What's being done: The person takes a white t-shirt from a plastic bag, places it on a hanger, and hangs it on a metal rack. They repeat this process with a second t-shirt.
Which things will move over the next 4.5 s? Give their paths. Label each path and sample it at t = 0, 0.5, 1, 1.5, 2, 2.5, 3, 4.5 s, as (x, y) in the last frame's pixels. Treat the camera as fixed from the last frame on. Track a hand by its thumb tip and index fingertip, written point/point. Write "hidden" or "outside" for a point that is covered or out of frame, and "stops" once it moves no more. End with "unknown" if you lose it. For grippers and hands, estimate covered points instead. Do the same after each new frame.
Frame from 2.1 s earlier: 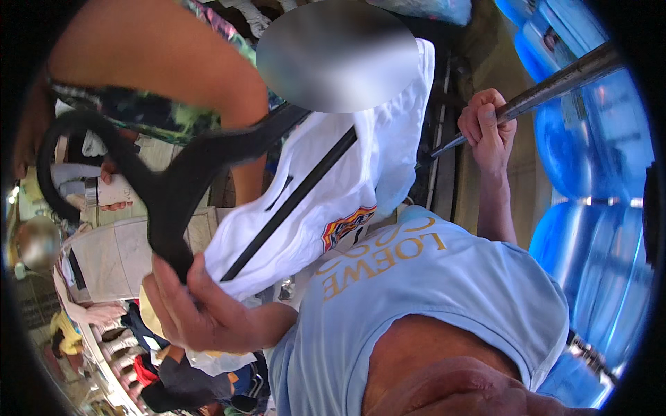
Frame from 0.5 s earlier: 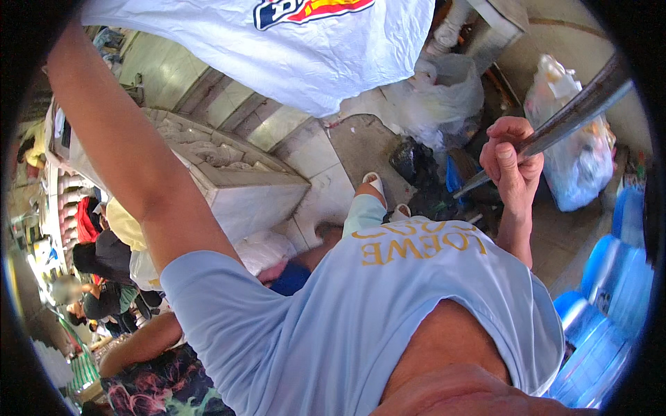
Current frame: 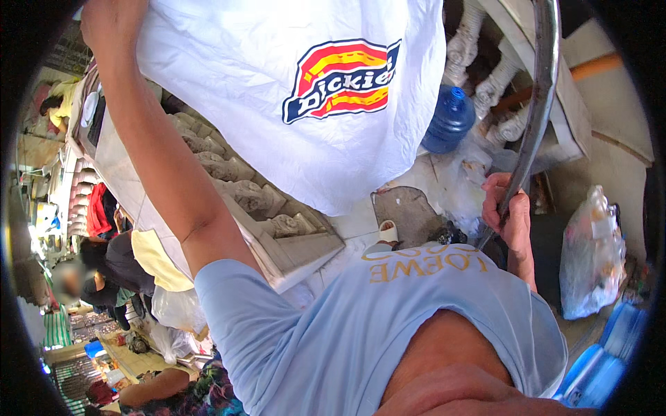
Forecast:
long metal pole with green handle: (515, 187) (388, 42) outside outside outside outside outside (112, 12)
right hand: (524, 195)/(483, 186) (390, 41)/(375, 68) outside outside outside outside outside outside

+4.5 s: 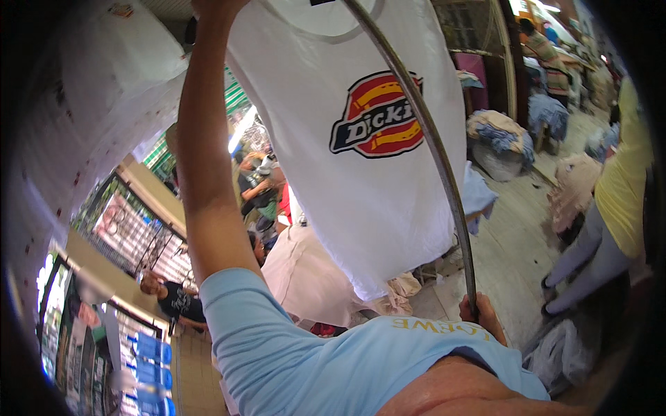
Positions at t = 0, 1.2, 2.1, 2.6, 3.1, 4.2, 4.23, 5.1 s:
white Dickies sleeveless shirt: (359, 135) (135, 194) (119, 137) (106, 115) (123, 94) (123, 106) (124, 106) (128, 111)
long metal pole with green handle: (450, 192) (225, 222) (237, 178) (213, 123) (202, 95) (195, 85) (195, 86) (201, 99)
left hand: outside (184, 188)/(180, 170) (147, 72)/(152, 67) (202, 88)/(201, 89) (192, 62)/(193, 65) (192, 68)/(187, 57) (192, 69)/(187, 59) (200, 87)/(193, 81)
right hand: (479, 290)/(466, 310) (303, 288)/(295, 282) (304, 246)/(306, 253) (230, 148)/(234, 160) (207, 109)/(210, 122) (189, 81)/(193, 93) (189, 82)/(193, 95) (205, 108)/(207, 124)

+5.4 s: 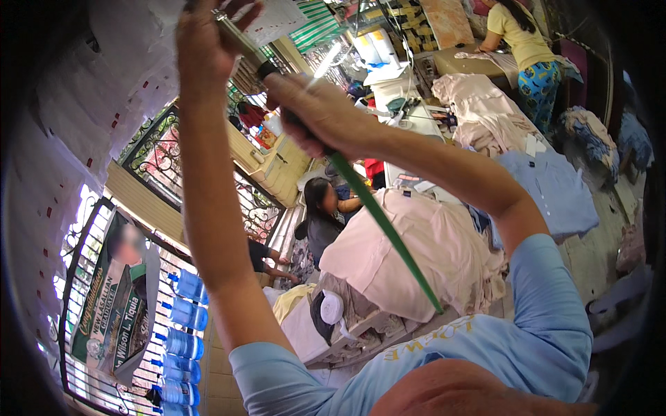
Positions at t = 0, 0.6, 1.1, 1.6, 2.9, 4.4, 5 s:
long metal pole with green handle: (248, 52) (248, 277) (280, 396) outside outside (197, 334) (174, 319)
right hand: (271, 74)/(273, 109) (256, 341)/(246, 338) (222, 394)/(196, 375) outside (249, 379)/(248, 379) (256, 339)/(256, 338) (261, 326)/(262, 325)

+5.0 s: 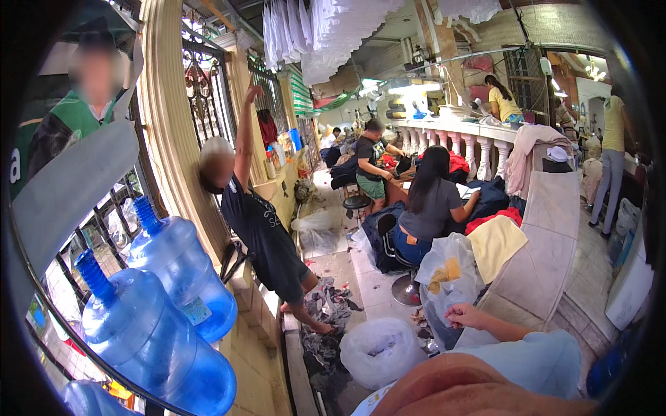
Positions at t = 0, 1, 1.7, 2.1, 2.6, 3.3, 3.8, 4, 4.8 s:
long metal pole with green handle: (114, 374) (93, 355) (74, 341) (219, 399) stops
white Dickies sleeveless shirt: hidden hidden hidden hidden hidden hidden (388, 354) (387, 362) (386, 310)
left hand: (216, 414)/outside (227, 414)/outside (238, 394)/(218, 406) (298, 362)/(273, 359) (390, 383)/(385, 376) (385, 397)/(383, 397) (382, 357)/(381, 355) (395, 372)/(396, 367) (375, 310)/(376, 306)
right hand: (450, 319)/(447, 318) (461, 322)/(458, 321) (467, 299)/(464, 298) (472, 300)/(469, 298) (472, 301)/(471, 305) (475, 309)/(474, 306) (508, 308)/(513, 301) (525, 312)/(532, 305) (493, 314)/(498, 303)

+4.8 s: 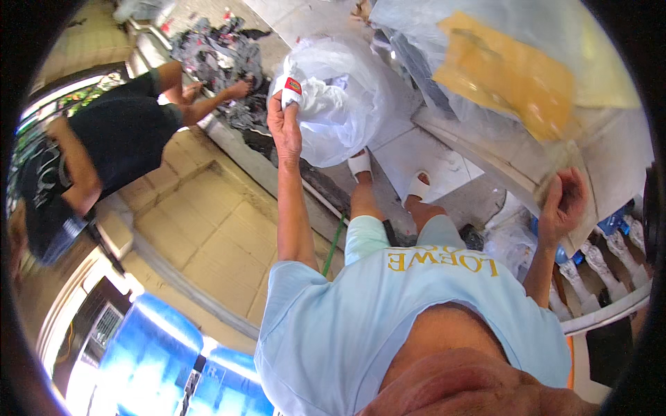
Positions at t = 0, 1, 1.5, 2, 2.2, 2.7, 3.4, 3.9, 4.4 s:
white Dickies sleeveless shirt: (315, 99) (241, 315) (355, 330) (344, 352) (357, 355) (384, 382) (300, 359) (339, 351) (327, 310)
right hand: (557, 182)/(573, 169) (383, 251)/(366, 226) (387, 367)/(340, 313) (379, 301)/(348, 288) (534, 285)/(493, 273) outside (335, 236)/(322, 221) (375, 296)/(368, 276) (447, 121)/(420, 93)

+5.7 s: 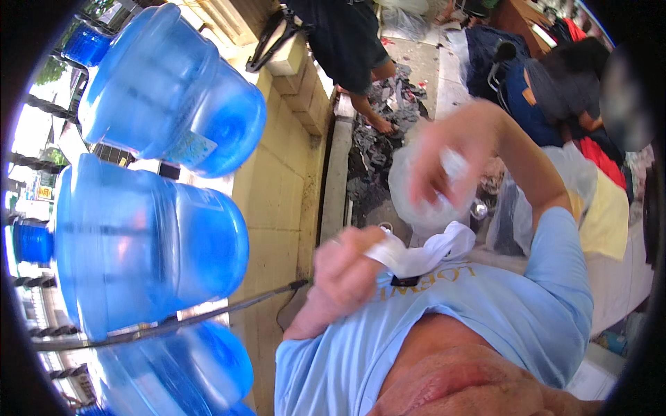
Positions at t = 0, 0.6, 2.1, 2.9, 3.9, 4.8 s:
white Dickies sleeveless shirt: (427, 253) (331, 139) (398, 206) (395, 159) (449, 180) (442, 164)
black plastic hanger: (273, 40) (268, 46) (439, 248) (526, 115) (526, 103) (417, 63)
left hand: (370, 257)/(382, 247) (370, 171)/(378, 149) (331, 100)/(338, 69) (339, 58)/(369, 37) (480, 50)/(497, 38) (325, 75)/(334, 59)
right hand: (448, 200)/(415, 201) (288, 40)/(277, 38) (439, 240)/(430, 241) (544, 132)/(537, 117) (451, 171)/(447, 162) (519, 163)/(517, 151)

